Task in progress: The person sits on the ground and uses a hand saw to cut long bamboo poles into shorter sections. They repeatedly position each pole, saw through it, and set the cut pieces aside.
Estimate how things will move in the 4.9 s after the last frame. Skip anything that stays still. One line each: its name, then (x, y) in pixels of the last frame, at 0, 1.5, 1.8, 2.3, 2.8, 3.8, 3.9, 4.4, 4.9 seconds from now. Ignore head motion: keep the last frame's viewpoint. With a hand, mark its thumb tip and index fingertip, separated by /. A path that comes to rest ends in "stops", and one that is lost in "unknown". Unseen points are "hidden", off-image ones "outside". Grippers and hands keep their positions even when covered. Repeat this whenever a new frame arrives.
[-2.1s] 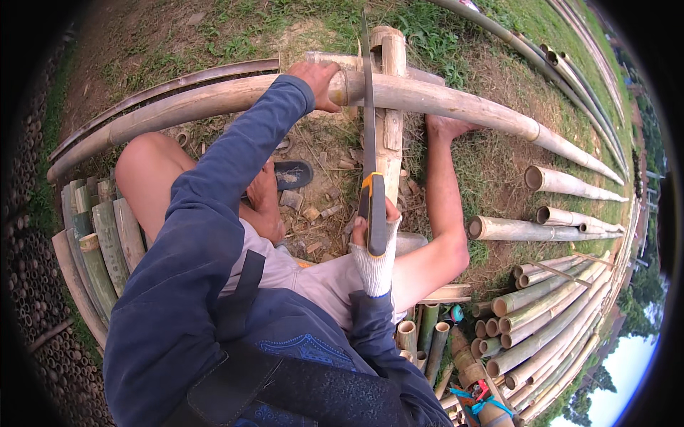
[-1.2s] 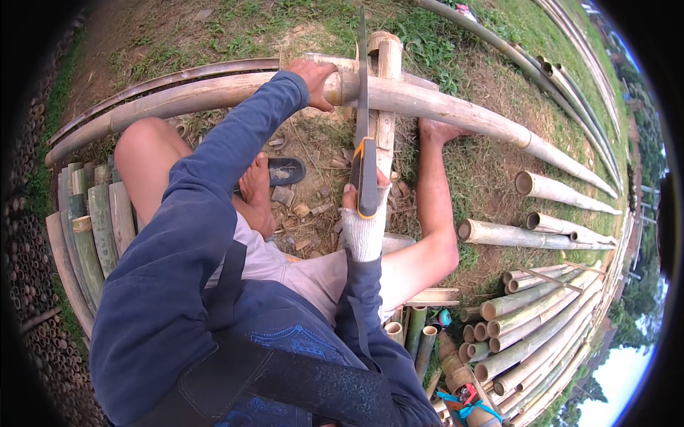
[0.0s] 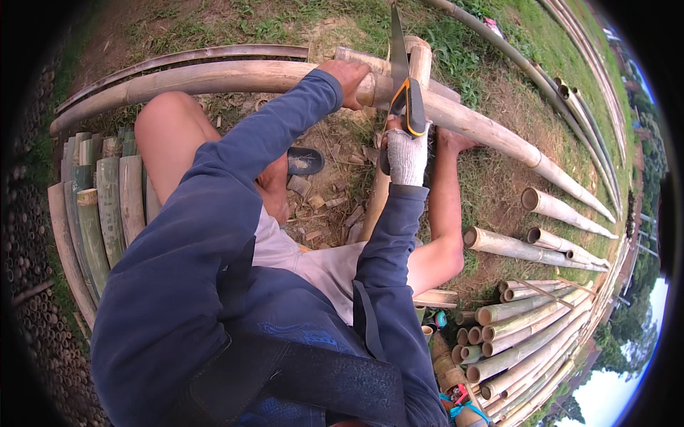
hand saw with yellow and black handle: (402, 75) (382, 191) (396, 98) (381, 198) (380, 190) (399, 92) (397, 97) (393, 111) (380, 186)
long pale bamboo pole: (504, 141) (504, 143) (508, 140) (506, 135) (507, 139) (513, 143) (514, 147) (513, 143) (519, 144)
tan bamboo section: (192, 79) (202, 80) (201, 78) (205, 78) (202, 78) (207, 78) (203, 79) (209, 79) (216, 76)
right hand: (384, 134)/(400, 121) (360, 250)/(378, 235) (375, 162)/(391, 150) (360, 266)/(379, 249) (358, 266)/(377, 247) (372, 153)/(391, 136) (370, 157)/(389, 141) (369, 177)/(385, 161) (357, 260)/(381, 238)

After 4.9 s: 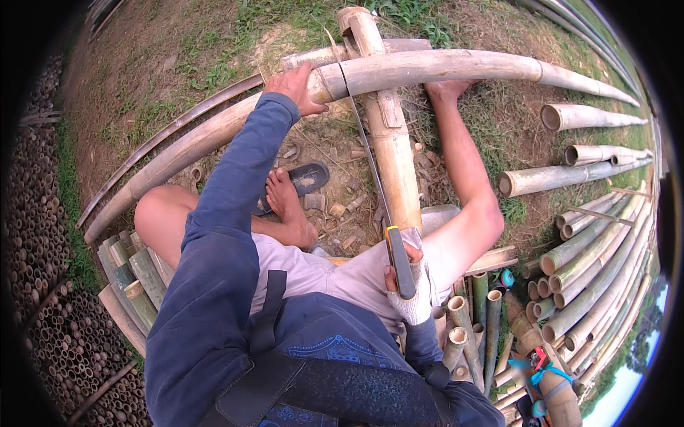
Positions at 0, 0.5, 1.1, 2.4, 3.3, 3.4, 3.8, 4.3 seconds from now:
hand saw with yellow and black handle: (375, 179) (366, 157) (352, 128) (342, 124) (338, 140) stops
long pale bamboo pole: (500, 65) (511, 71) (506, 75) (495, 70) (475, 148) stops
tan bamboo section: (187, 147) (189, 148) (184, 153) (176, 155) (164, 171) (170, 149) (121, 186) (107, 201)
left hand: (324, 107)/(308, 67) (321, 110)/(308, 66) (316, 107)/(306, 65) (304, 108)/(297, 67) (196, 104)/(151, 80) (92, 159)/(82, 174) (91, 213)/(106, 191) (82, 276)/(88, 240)
right hand: (387, 258)/(402, 229) (378, 240)/(393, 208) (367, 206)/(378, 179) (349, 190)/(362, 163) (326, 64)/(331, 55) (306, 49)/(311, 36) (237, 36)/outside outside

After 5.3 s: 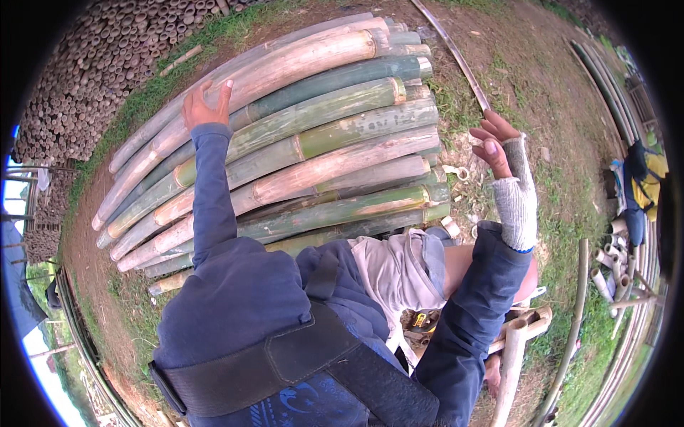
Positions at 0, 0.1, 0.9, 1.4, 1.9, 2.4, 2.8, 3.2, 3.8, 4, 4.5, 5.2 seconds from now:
long pale bamboo pole: (510, 379) (510, 379) outside outside (521, 403) (521, 414) (518, 403) (538, 382) (532, 349) (530, 364) (528, 366) (524, 332)
tan bamboo section: (230, 91) (249, 81) hidden hidden hidden hidden hidden hidden hidden hidden hidden hidden
left hand: (228, 85)/(210, 87) (283, 76)/(265, 68) (493, 330)/(526, 324) (494, 327)/(517, 322) (487, 209)/(517, 210) (502, 288)/(532, 296) (497, 322)/(517, 316) (510, 267)/(532, 268) (505, 209)/(535, 213) (504, 301)/(531, 302) (501, 305)/(520, 303) (487, 184)/(510, 184)
right hand: (493, 147)/(491, 120) (559, 236)/(563, 203) (451, 345)/(451, 358) (450, 353)/(448, 360) (448, 354)/(446, 359) stops

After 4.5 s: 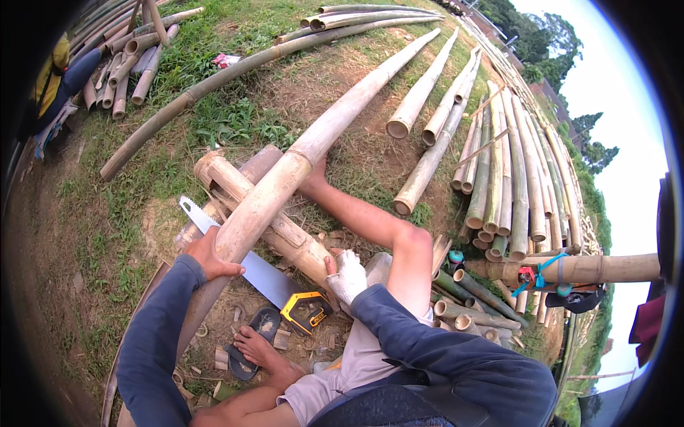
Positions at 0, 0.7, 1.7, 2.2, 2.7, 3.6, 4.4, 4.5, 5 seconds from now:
hand saw with yellow and black handle: (267, 279) (267, 279) (267, 279) (267, 279) (267, 279) (267, 279) (262, 272) (260, 271) (284, 297)
long pale bamboo pole: (280, 184) (243, 229) (221, 269) (258, 227) (258, 227) (258, 227) (269, 203) stops
thin split bamboo strip: (115, 368) (115, 368) (115, 368) (119, 389) outside outside (161, 377) (161, 380) (159, 390)
left hand: (239, 274)/(216, 230) (172, 391)/(140, 349) (214, 282)/(202, 262) (150, 311)/(143, 301) (176, 330)/(154, 326) (224, 298)/(188, 289) (216, 285)/(182, 272) stops
right hand: (329, 260)/(335, 250) (330, 258)/(334, 250) (334, 253)/(338, 247) (324, 250)/(328, 242) (181, 327)/(151, 306) (217, 283)/(195, 264) (309, 335)/(300, 311) (311, 332)/(301, 311) (347, 355)/(335, 341)

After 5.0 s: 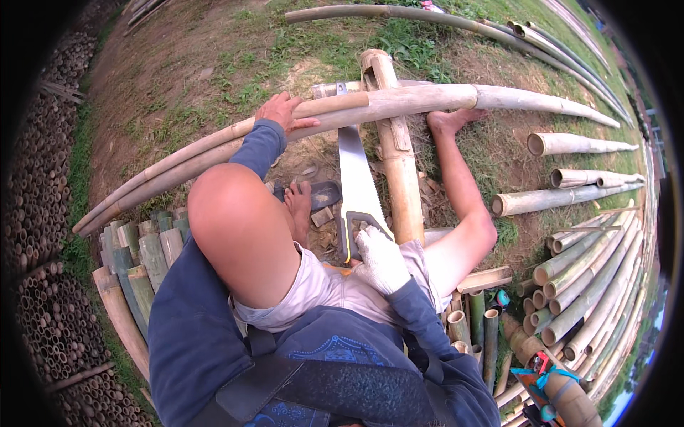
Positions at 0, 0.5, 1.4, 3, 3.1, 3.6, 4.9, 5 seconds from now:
hand saw with yellow and black handle: (356, 179) (467, 195) (383, 121) (387, 164) (385, 160) (373, 110) (372, 103) (371, 113)
thin split bamboo strip: (203, 144) (170, 167) (213, 140) (219, 139) (219, 139) (205, 113) stops
left hand: (319, 125)/(299, 101) (326, 120)/(309, 103) (316, 120)/(299, 101) (314, 127)/(298, 108) (315, 126)/(298, 107) (329, 138)/(321, 98) stops
right hand: (356, 264)/(360, 241) (476, 259)/(483, 249) (388, 181)/(401, 165) (395, 223)/(413, 198) (399, 230)/(416, 203) (383, 169)/(395, 146) (383, 159)/(390, 138) (383, 179)/(390, 156)

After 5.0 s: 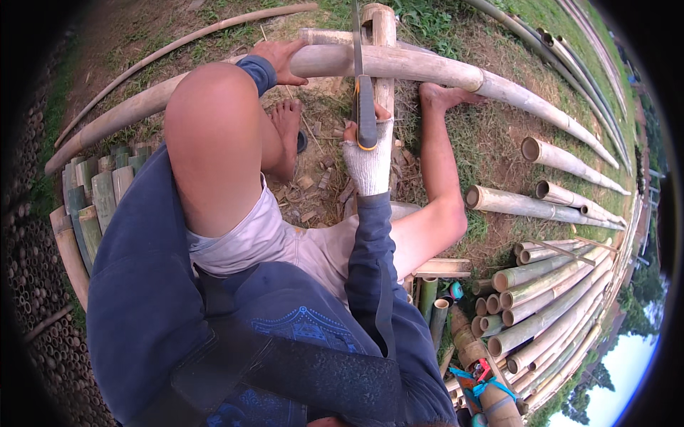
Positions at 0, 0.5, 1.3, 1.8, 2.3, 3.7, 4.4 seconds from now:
hand saw with yellow and black handle: (358, 66) (360, 74) (359, 72) (364, 64) (367, 116) (359, 48) (360, 51)
right hand: (352, 139)/(366, 116) (361, 144)/(374, 120) (356, 143)/(370, 117) (365, 127)/(381, 104) (362, 194)/(384, 168) (354, 116)/(371, 91) (352, 116)/(370, 89)

